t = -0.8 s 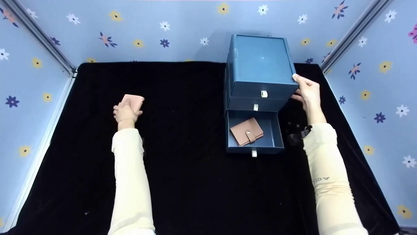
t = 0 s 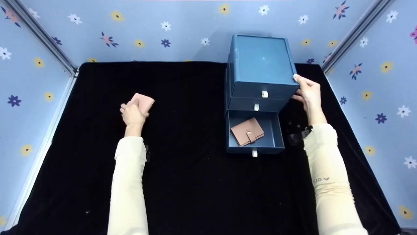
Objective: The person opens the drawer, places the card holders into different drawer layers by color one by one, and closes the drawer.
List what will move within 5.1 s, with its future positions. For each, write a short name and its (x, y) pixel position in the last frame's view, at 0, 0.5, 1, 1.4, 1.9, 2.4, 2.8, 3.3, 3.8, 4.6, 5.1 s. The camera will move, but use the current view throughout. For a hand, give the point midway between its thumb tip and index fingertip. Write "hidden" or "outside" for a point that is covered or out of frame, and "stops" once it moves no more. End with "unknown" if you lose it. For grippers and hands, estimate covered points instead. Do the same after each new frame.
pink card holder: (141, 104) (154, 105) (172, 108) (189, 113) (214, 121) (236, 124) (250, 126) (256, 129) (251, 130) (250, 126) (250, 126)
left hand: (138, 104) (151, 105) (167, 108) (183, 114) (207, 122) (227, 124) (240, 125) (249, 127) (250, 126) (254, 146) (251, 154)

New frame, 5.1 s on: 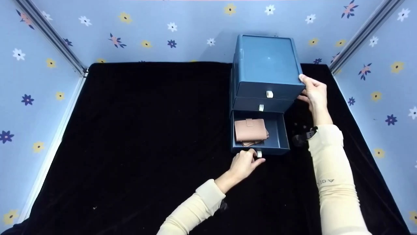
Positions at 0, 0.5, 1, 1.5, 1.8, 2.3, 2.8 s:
blue plastic drawer with white pull tab: (260, 134) (260, 134) (259, 132) (258, 127) (258, 123) (256, 119) (256, 116)
left hand: (255, 155) (254, 154) (254, 149) (252, 138) (252, 131) (250, 123) (249, 118)

